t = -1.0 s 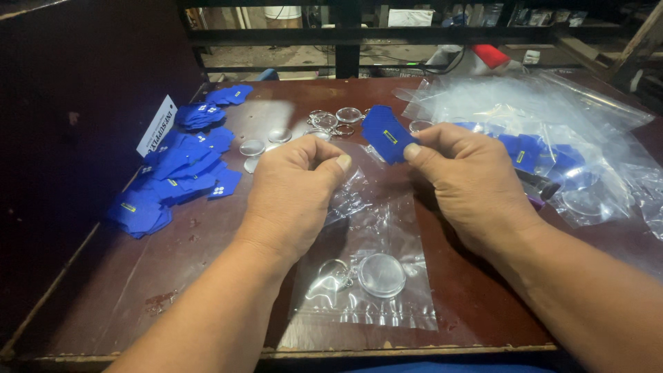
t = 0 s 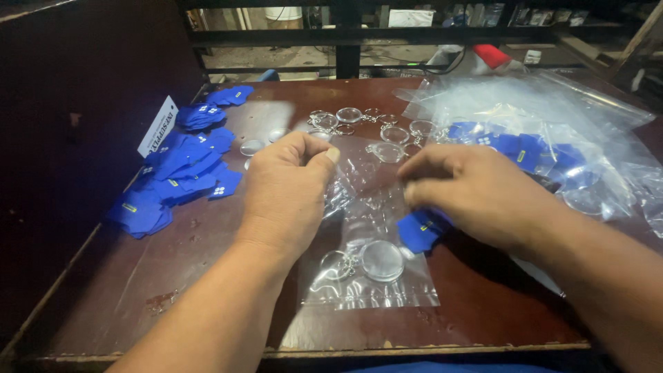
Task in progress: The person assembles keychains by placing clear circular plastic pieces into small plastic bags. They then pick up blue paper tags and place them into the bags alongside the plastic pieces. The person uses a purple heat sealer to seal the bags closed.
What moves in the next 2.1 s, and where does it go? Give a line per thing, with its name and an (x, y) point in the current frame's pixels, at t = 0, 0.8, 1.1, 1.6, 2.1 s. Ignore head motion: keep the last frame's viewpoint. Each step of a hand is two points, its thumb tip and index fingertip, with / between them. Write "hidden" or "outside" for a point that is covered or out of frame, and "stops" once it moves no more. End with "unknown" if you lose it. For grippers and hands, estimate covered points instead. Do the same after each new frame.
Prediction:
blue paper tag with yellow label: (423, 230) (420, 190) (421, 187) (418, 193) (382, 135)
right hand: (410, 194)/(398, 184) (431, 180)/(430, 194) (442, 177)/(420, 166) (436, 183)/(417, 178) (406, 137)/(400, 146)

